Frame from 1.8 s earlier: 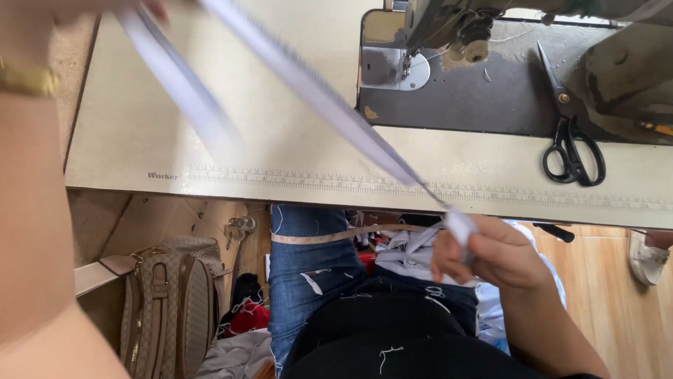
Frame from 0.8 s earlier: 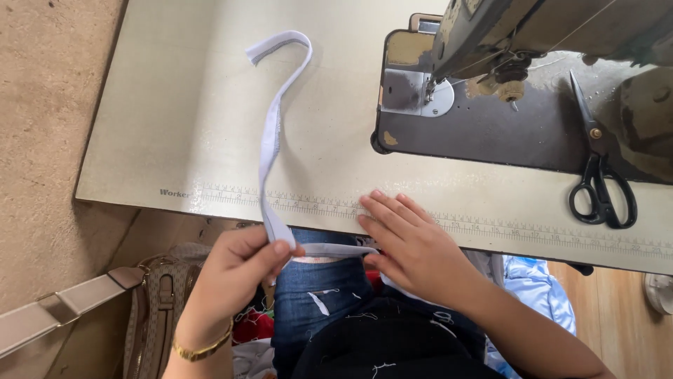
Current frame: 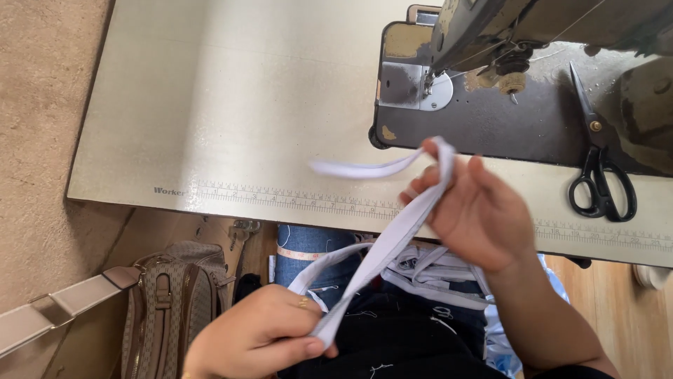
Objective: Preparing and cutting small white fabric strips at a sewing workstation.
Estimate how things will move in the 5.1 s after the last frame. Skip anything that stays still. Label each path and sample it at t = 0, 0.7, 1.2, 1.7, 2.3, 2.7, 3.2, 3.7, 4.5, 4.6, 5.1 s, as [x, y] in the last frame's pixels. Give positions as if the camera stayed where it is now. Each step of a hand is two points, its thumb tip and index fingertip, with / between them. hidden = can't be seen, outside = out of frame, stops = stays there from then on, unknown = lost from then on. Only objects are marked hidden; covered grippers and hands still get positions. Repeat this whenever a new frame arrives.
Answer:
black-handled scissors: [596, 141] [596, 141] [596, 141] [596, 141] [596, 141] [596, 141] [596, 141] [596, 141] [583, 126] [591, 130] [612, 175]
white fabric strip: [431, 189] [475, 173] [402, 176] [397, 185] [376, 172] [385, 169] [381, 171] [380, 173] [398, 157] [401, 158] [411, 154]
long white fabric strip: [336, 256] [379, 270] stops
left hand: [324, 344]/[335, 353] [273, 212]/[277, 187] [364, 209]/[323, 154] [371, 217]/[349, 174] [268, 174]/[258, 158] [295, 176]/[302, 164] [301, 180]/[305, 166] [302, 183]/[306, 163] [330, 182]/[341, 184] [335, 184]/[350, 183] [350, 202]/[363, 169]
right hand: [478, 158]/[429, 149] [654, 143]/outside [400, 209]/[385, 176] [380, 206]/[393, 169] [477, 181]/[480, 127] [457, 162]/[453, 141] [448, 165]/[436, 144] [451, 161]/[452, 137] [560, 130]/[577, 110] [569, 123]/[602, 102] [537, 158]/[526, 139]

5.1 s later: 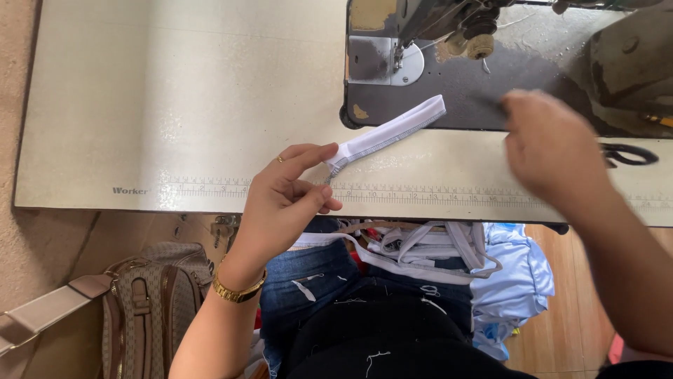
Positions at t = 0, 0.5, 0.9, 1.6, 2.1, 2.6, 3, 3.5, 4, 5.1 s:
black-handled scissors: [589, 142] [432, 199] [423, 195] [493, 167] [451, 112] [473, 113] [470, 204] [523, 170] [487, 140] [487, 133]
white fabric strip: [386, 134] [382, 136] [377, 138] [324, 137] [316, 136] [322, 137] [342, 221] [359, 231] [358, 205] [334, 178]
left hand: [325, 190]/[337, 153] [328, 196]/[335, 155] [319, 194]/[322, 154] [256, 156]/[258, 145] [249, 166]/[247, 150] [232, 169]/[233, 167] [356, 243]/[373, 209] [359, 234]/[349, 234] [357, 203]/[347, 204] [285, 123]/[298, 115]
right hand: [515, 130]/[503, 112] [365, 190]/[376, 190] [347, 191]/[369, 193] [412, 134]/[421, 123] [387, 119]/[386, 95] [412, 117]/[416, 111] [392, 232]/[386, 220] [419, 168]/[423, 135] [418, 127]/[422, 109] [366, 230]/[353, 222]

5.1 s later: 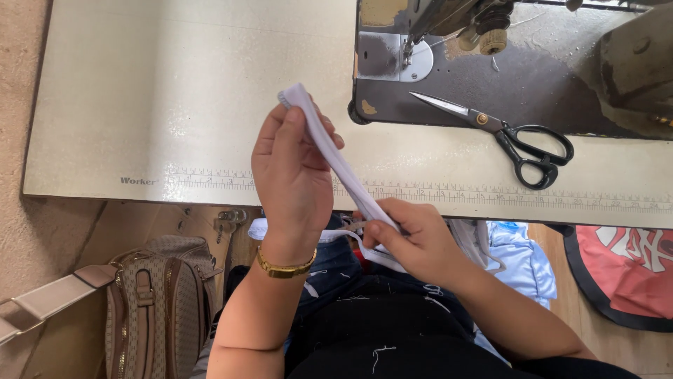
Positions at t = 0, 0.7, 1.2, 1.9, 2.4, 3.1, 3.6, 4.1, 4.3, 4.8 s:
black-handled scissors: [495, 126] [495, 126] [495, 126] [495, 126] [495, 126] [495, 126] [495, 126] [495, 126] [495, 126] [468, 178]
white fabric strip: [342, 168] [325, 158] [320, 164] [297, 167] [310, 162] [318, 160] [328, 151] [305, 192] [250, 215] [294, 203]
left hand: [296, 112]/[308, 105] [263, 106]/[270, 98] [265, 121]/[276, 116] [217, 144]/[217, 127] [229, 140]/[219, 129] [228, 126]/[222, 118] [246, 100]/[245, 96] [256, 129]/[267, 136] [240, 178]/[255, 178] [283, 170]/[290, 174]
right hand: [372, 222]/[359, 214] [385, 222]/[397, 215] [366, 232]/[368, 227] [395, 216]/[397, 213] [411, 200]/[409, 196] [408, 207]/[425, 209] [413, 216]/[422, 216] [438, 219]/[439, 197] [549, 159]/[550, 138] [502, 236]/[485, 216]

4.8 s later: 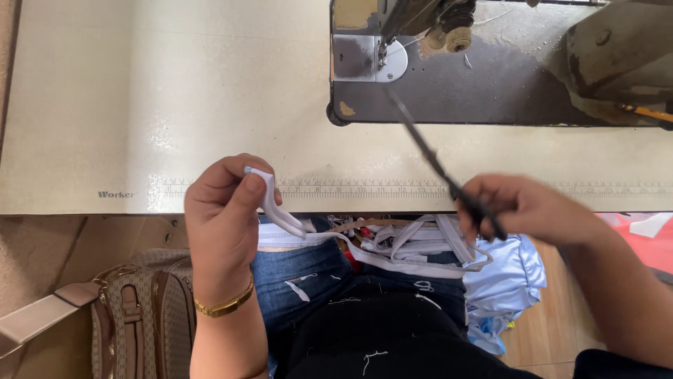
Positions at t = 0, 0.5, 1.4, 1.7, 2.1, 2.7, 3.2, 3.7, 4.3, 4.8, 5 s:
black-handled scissors: [444, 174] [408, 250] [419, 256] [416, 262] [411, 267] [502, 127] [543, 83] [551, 91] stops
white fabric strip: [272, 207] [294, 201] [304, 212] [318, 205] [318, 210] [303, 221] [305, 220] [318, 211] [383, 220] [371, 209] [328, 179]
white fabric strip: hidden hidden hidden hidden hidden hidden hidden hidden hidden [417, 199] [562, 139]
left hand: [259, 176]/[267, 179] [291, 172]/[295, 179] [315, 193]/[311, 200] [323, 203]/[311, 209] [320, 211]/[301, 214] [306, 220]/[299, 226] [305, 216]/[300, 222] [316, 203]/[322, 214] [397, 235]/[371, 216] [375, 212]/[363, 223] [327, 189]/[329, 189]
right hand: [482, 229]/[465, 210] [488, 290]/[449, 288] [494, 294]/[456, 293] [486, 296]/[455, 297] [479, 304]/[457, 305] [501, 173]/[511, 166] [498, 109]/[500, 73] [396, 112]/[399, 75] [385, 221]/[392, 224] [442, 183]/[439, 184] [608, 104]/[611, 121]

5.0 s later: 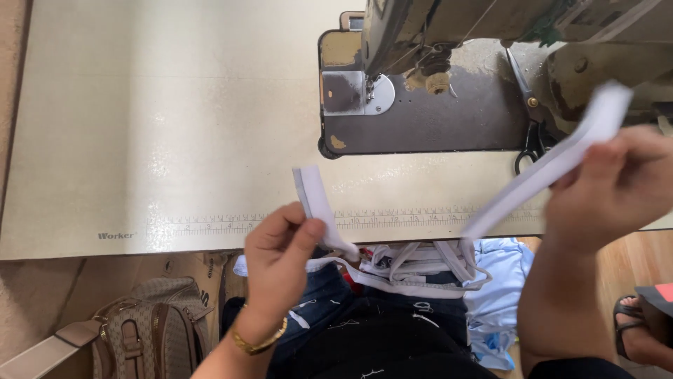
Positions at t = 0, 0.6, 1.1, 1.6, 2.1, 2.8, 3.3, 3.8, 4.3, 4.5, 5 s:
white fabric strip: [321, 216] [372, 237] [347, 171] [325, 181] [345, 178] [368, 221] [370, 227] [357, 231] [362, 228] [375, 214] [391, 184]
white fabric strip: [547, 168] [530, 140] stops
left hand: [319, 225]/[322, 225] [382, 228]/[377, 234] [321, 182]/[334, 178] [293, 166]/[306, 160] [294, 171]/[310, 177] [366, 218]/[369, 212] [360, 218]/[367, 217] [369, 228]/[364, 221] [368, 230]/[364, 220] [364, 262]/[354, 230] outside
right hand: [589, 134]/[593, 150] [398, 184]/[391, 176] [374, 205]/[376, 201] [346, 226]/[350, 205] [380, 194]/[386, 190] [389, 227]/[415, 209] [375, 223]/[387, 226] [372, 220]/[382, 227] [374, 218]/[377, 215] [382, 201]/[389, 201] [404, 170]/[411, 170]

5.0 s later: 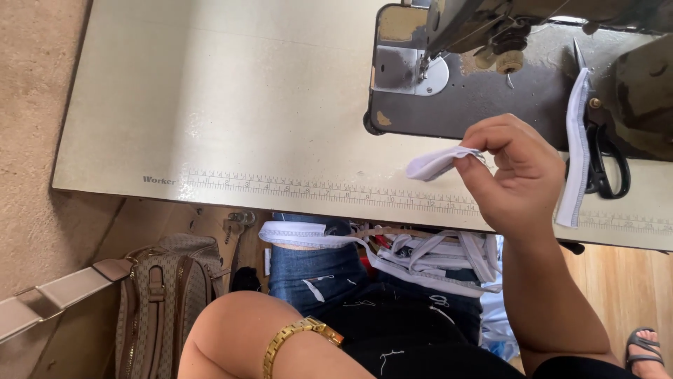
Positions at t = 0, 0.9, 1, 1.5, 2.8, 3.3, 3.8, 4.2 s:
white fabric strip: [442, 161] [420, 163] [417, 154] [406, 134] [430, 100] [431, 88] [436, 72] [437, 73]
left hand: outside/[499, 326] [408, 143]/[403, 153] [400, 135]/[397, 143] [365, 113]/[365, 117] [409, 101]/[404, 108] [416, 92]/[414, 95] [415, 83]/[425, 74] [416, 84]/[427, 72]
right hand: [458, 148]/[466, 149] [408, 190]/[402, 161] [415, 182]/[404, 167] [439, 153]/[430, 144] [442, 96]/[435, 98] [451, 91]/[441, 84] [466, 91]/[441, 72] [466, 86]/[443, 68]

